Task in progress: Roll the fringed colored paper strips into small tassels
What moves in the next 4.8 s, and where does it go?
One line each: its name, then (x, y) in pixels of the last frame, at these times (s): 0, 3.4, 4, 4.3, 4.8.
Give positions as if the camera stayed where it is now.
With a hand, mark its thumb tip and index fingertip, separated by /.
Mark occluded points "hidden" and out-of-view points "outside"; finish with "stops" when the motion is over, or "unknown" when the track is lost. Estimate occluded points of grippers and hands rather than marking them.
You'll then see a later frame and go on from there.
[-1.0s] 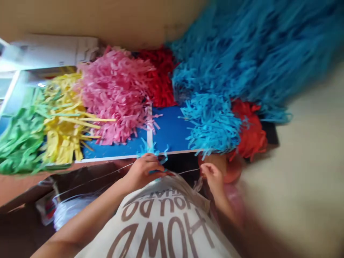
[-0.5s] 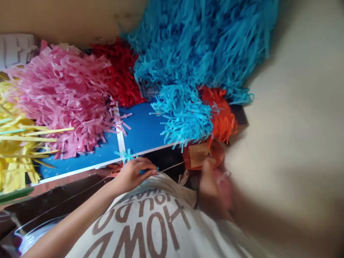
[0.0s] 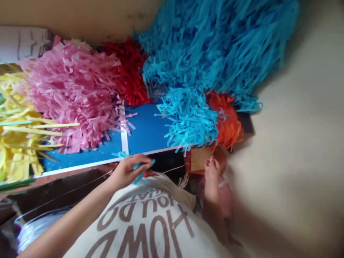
white string: (173, 169) (161, 138) stops
left hand: (153, 164)/(154, 164) (128, 75)/(122, 71) (124, 60)/(124, 64) (117, 62)/(123, 63) (126, 62)/(122, 65)
right hand: (211, 159)/(209, 161) (133, 64)/(135, 68) (123, 56)/(131, 62) (124, 55)/(133, 61) (125, 53)/(131, 61)

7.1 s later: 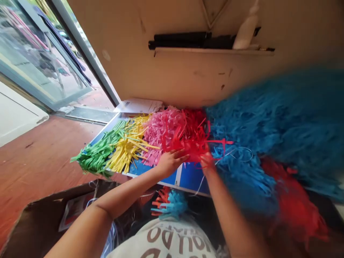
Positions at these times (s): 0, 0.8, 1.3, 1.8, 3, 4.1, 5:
red fringed paper strip: (192, 147) (195, 173) (199, 167) (195, 169) (195, 167) stops
left hand: (182, 161)/(189, 157) (193, 182)/(197, 178) (192, 180)/(196, 170) (188, 165)/(185, 166) (189, 168)/(190, 169) (188, 164)/(190, 165) (187, 164)/(185, 166)
right hand: (204, 153)/(205, 146) (200, 180)/(200, 170) (201, 175)/(199, 175) (201, 166)/(203, 170) (201, 169)/(201, 170) (200, 165)/(199, 166) (203, 167)/(204, 170)

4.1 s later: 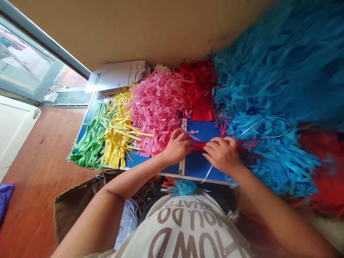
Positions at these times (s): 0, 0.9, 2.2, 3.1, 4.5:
red fringed paper strip: (198, 146) (199, 149) (201, 146) (199, 148) (181, 206)
left hand: (191, 148)/(193, 148) (189, 149)/(187, 150) (197, 146)/(196, 147) (190, 147)/(187, 147) (183, 187)/(186, 185)
right hand: (206, 149)/(205, 149) (210, 149)/(211, 151) (203, 145)/(204, 146) (208, 146)/(210, 148) (189, 187)/(193, 181)

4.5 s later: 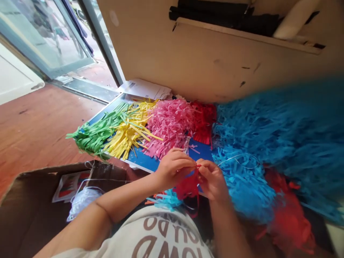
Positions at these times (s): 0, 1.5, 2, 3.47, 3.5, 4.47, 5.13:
red fringed paper strip: (189, 182) (191, 169) (193, 172) (194, 173) (194, 173) (183, 183) (183, 185)
white string: (228, 160) (228, 160) (212, 165) (213, 165) (213, 164) (203, 159) (201, 161)
left hand: (194, 168)/(197, 167) (194, 167)/(194, 167) (194, 171)/(195, 171) (201, 172)/(199, 172) (200, 173)/(198, 173) (197, 165)/(193, 164) (200, 172)/(196, 171)
right hand: (199, 168)/(199, 169) (198, 169)/(200, 166) (198, 172)/(200, 170) (203, 174)/(200, 172) (203, 174)/(201, 172) (199, 171)/(197, 173) (196, 172)/(199, 168)

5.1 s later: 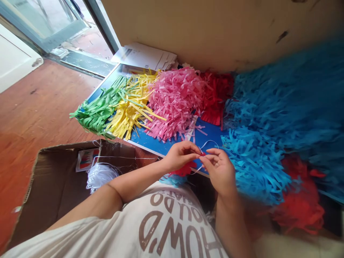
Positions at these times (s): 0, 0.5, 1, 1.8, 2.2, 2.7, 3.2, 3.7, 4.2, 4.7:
red fringed paper strip: (186, 167) (172, 156) (176, 170) stops
pink fringed paper strip: hidden hidden hidden (181, 91) (178, 89) (181, 79) (177, 72) (164, 32) (200, 87) (200, 115)
white string: (207, 145) (221, 174) (255, 179) stops
left hand: (205, 157)/(201, 156) (199, 176)/(200, 174) (190, 100)/(192, 100) (175, 92)/(175, 93) (174, 89)/(173, 88) (171, 75)/(173, 79) (167, 55)/(169, 62) outside (187, 93)/(200, 85) (188, 122)/(197, 119)

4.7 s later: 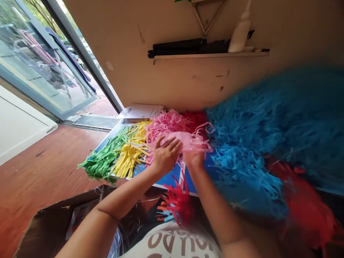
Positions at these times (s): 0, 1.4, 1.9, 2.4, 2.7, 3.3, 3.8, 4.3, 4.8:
pink fringed paper strip: (185, 142) (198, 170) (198, 166) (199, 168) (198, 169) (197, 170) (199, 168) (199, 167) (196, 165)
left hand: (178, 149)/(184, 145) (198, 180)/(199, 177) (191, 169)/(192, 170) (191, 165)/(189, 167) (189, 165)/(188, 168) (188, 165)/(185, 168) (192, 168)/(191, 172) (192, 168)/(191, 171) (189, 167)/(191, 169)
right hand: (177, 140)/(178, 142) (206, 182)/(202, 170) (204, 170)/(206, 161) (205, 167)/(206, 171) (203, 166)/(206, 171) (203, 166)/(206, 170) (205, 166)/(208, 166) (205, 168)/(204, 170) (204, 169)/(202, 170)

